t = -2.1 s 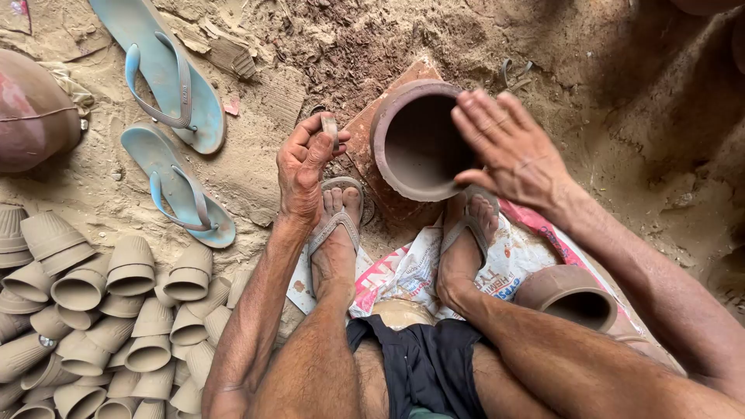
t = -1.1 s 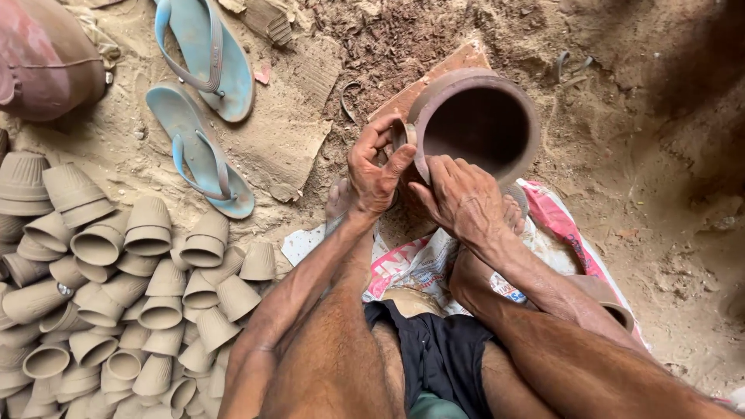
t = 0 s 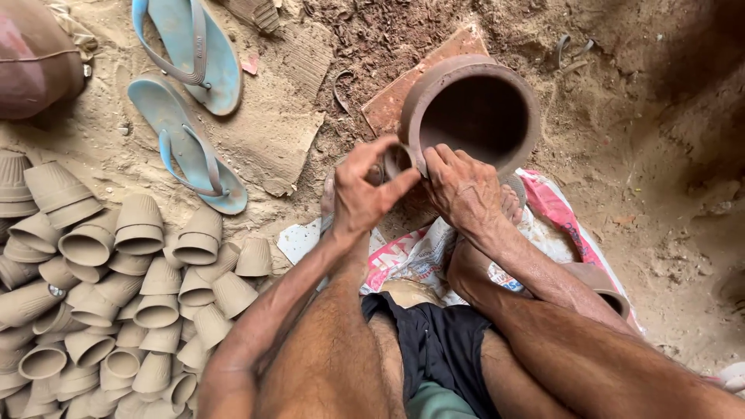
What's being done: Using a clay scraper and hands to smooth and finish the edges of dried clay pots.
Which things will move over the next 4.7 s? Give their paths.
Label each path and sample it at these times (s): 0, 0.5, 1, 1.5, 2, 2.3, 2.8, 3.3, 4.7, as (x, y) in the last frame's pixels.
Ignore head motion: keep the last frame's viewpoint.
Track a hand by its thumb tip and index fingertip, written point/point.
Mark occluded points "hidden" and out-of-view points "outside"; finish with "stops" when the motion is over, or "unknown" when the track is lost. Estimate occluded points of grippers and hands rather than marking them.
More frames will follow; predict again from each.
reddish-brown clay pot: (470, 119) (459, 128) (468, 130) (441, 154) (462, 120) (458, 126) (441, 165) (461, 129) (451, 128)
ring-shaped clay scraper: (397, 163) (367, 142) (437, 80) (556, 103) (385, 118) (442, 66) (552, 123) (385, 120) (397, 100)
left hand: (408, 173)/(393, 143) (382, 150)/(373, 120) (450, 79)/(440, 56) (536, 144)/(537, 122) (392, 123)/(387, 95) (460, 64)/(449, 43) (541, 138)/(543, 116) (390, 127)/(385, 101) (409, 102)/(400, 79)
right hand: (426, 176)/(433, 164) (413, 196)/(422, 166) (420, 187)/(432, 180) (461, 196)/(450, 179) (405, 179)/(428, 173) (416, 187)/(427, 179) (469, 200)/(454, 188) (395, 188)/(416, 167) (407, 191)/(420, 181)

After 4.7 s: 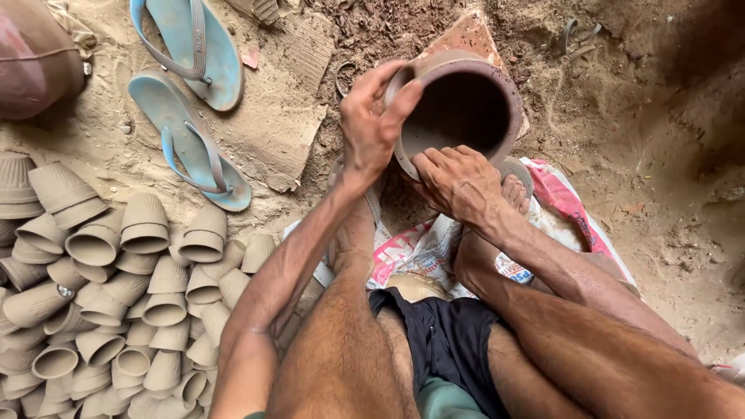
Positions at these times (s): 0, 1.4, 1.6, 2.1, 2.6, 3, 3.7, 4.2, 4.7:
reddish-brown clay pot: (456, 116) (441, 162) (449, 164) (461, 154) (474, 155) (464, 147) (484, 143) (486, 149) (494, 158)
ring-shaped clay scraper: (402, 88) (386, 88) (391, 94) (506, 178) (475, 194) (502, 175) (447, 212) (437, 207) (490, 191)
left hand: (413, 89)/(404, 68) (358, 84)/(393, 79) (371, 87)/(400, 88) (527, 204)/(526, 137) (504, 215)/(492, 150) (526, 195)/(518, 135) (464, 224)/(458, 171) (458, 219)/(453, 170) (516, 220)/(504, 158)
right hand: (413, 181)/(426, 171) (518, 177)/(472, 182) (522, 157)/(484, 180) (522, 154)/(485, 186) (531, 154)/(512, 190) (523, 157)/(506, 196) (539, 146)/(499, 166) (551, 148)/(526, 186) (574, 136)/(527, 153)

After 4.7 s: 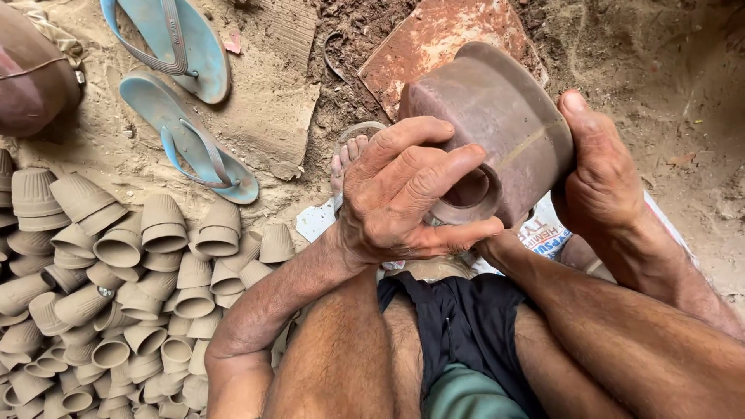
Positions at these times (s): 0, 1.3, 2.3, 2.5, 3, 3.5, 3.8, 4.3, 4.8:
reddish-brown clay pot: (487, 134) (455, 152) (441, 187) (439, 181) (470, 158) (466, 160) (436, 185) (459, 166) (453, 149)
ring-shaped clay scraper: (466, 190) (354, 55) (416, 77) (405, 78) (487, 219) (375, 89) (425, 70) (460, 192) (490, 203)
left hand: (502, 219)/(475, 151) (314, 46)/(354, 35) (388, 52)/(440, 70) (382, 58)/(431, 68) (506, 246)/(506, 181) (355, 95)/(378, 64) (395, 55)/(451, 61) (486, 216)/(458, 134) (517, 218)/(503, 157)
right hand: (582, 97)/(526, 124) (554, 187)/(509, 202) (513, 232)/(469, 216) (514, 209)/(472, 216) (523, 143)/(487, 156) (540, 152)/(512, 184) (508, 217)/(515, 232) (511, 159)/(496, 180) (517, 164)/(497, 188)

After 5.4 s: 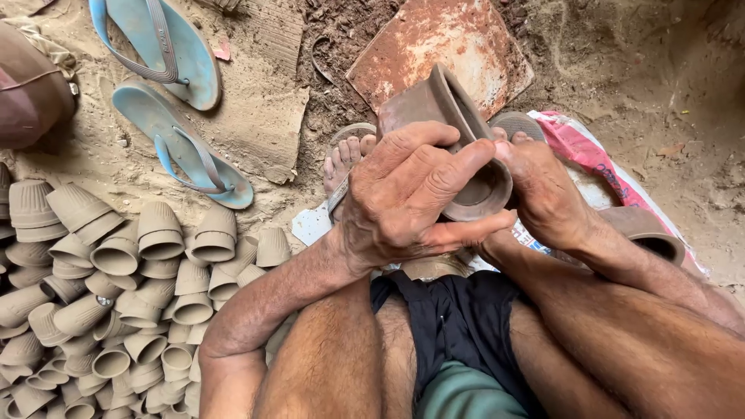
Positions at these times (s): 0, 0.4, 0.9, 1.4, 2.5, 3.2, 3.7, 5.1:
reddish-brown clay pot: (440, 140) (447, 137) (441, 132) (444, 146) (471, 134) (514, 115) (483, 128) (487, 146)
ring-shaped clay scraper: (477, 187) (451, 207) (462, 186) (379, 229) (441, 181) (355, 213) (475, 180) (441, 209)
left hand: (507, 209)/(482, 141) (490, 226)/(463, 160) (487, 195)/(466, 136) (410, 237)/(392, 191) (473, 220)/(442, 141) (388, 226)/(364, 175) (509, 220)/(490, 131) (483, 230)/(472, 165)
right hand: (502, 147)/(488, 188) (508, 148)/(511, 192) (505, 148)/(497, 181) (507, 128)/(487, 170) (546, 117)/(515, 149) (625, 84)/(555, 59) (559, 118)/(519, 141) (569, 91)/(511, 77)

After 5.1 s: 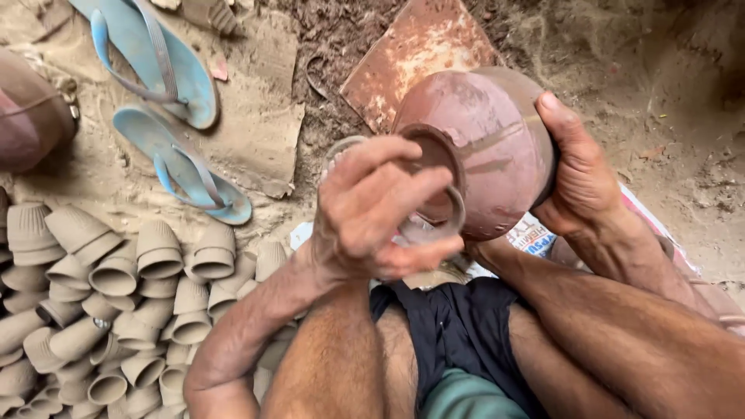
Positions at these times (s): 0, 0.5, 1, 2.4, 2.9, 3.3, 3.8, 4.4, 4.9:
reddish-brown clay pot: (474, 151) (467, 154) (462, 127) (470, 147) (471, 145) (478, 137) (477, 145) (448, 140) (460, 141)
ring-shaped clay scraper: (431, 214) (438, 225) (381, 100) (461, 179) (470, 183) (467, 155) (392, 87) (358, 76) (423, 163)
left hand: (472, 233)/(457, 171) (472, 240)/(461, 181) (355, 88)/(398, 81) (499, 211)/(466, 126) (500, 215)/(476, 133) (509, 194)/(480, 100) (427, 127)/(402, 51) (325, 66)/(365, 57) (448, 184)/(415, 94)
right hand: (547, 96)/(493, 85) (533, 94)/(487, 96) (524, 102)/(474, 92) (546, 122)/(488, 110) (551, 110)/(489, 99) (554, 109)/(496, 95) (567, 99)/(508, 74) (493, 161)/(462, 119) (532, 117)/(477, 115)

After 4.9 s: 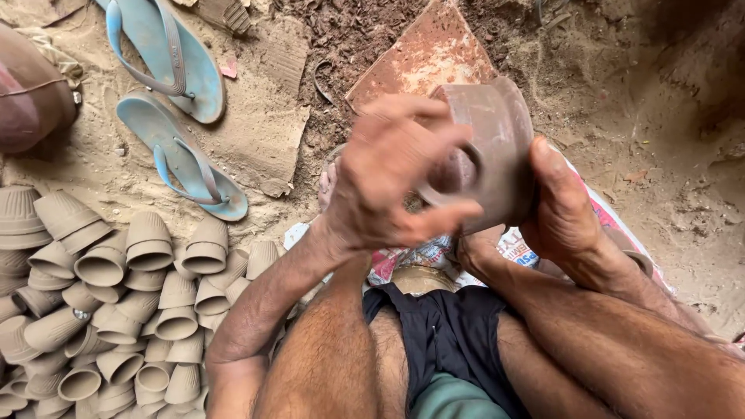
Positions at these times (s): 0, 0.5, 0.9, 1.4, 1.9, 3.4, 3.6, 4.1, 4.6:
reddish-brown clay pot: (475, 157) (479, 151) (463, 160) (480, 166) (466, 155) (525, 118) (509, 123) (486, 121) (503, 121)
ring-shaped clay scraper: (451, 172) (347, 114) (383, 91) (447, 157) (381, 85) (465, 153) (441, 103) (389, 49) (447, 170)
left hand: (472, 193)/(448, 110) (343, 131)/(364, 91) (350, 84)/(395, 71) (466, 188)/(462, 104) (342, 79)/(387, 65) (500, 202)/(464, 103) (475, 152)/(442, 73) (347, 48)/(389, 45) (484, 218)/(449, 117)
right hand: (544, 141)/(491, 135) (552, 169)/(499, 142) (505, 204)/(479, 159) (529, 169)/(491, 159) (539, 167)/(486, 125) (616, 145)/(554, 102) (580, 164)/(543, 122) (573, 168)/(524, 147) (600, 100)/(538, 81)

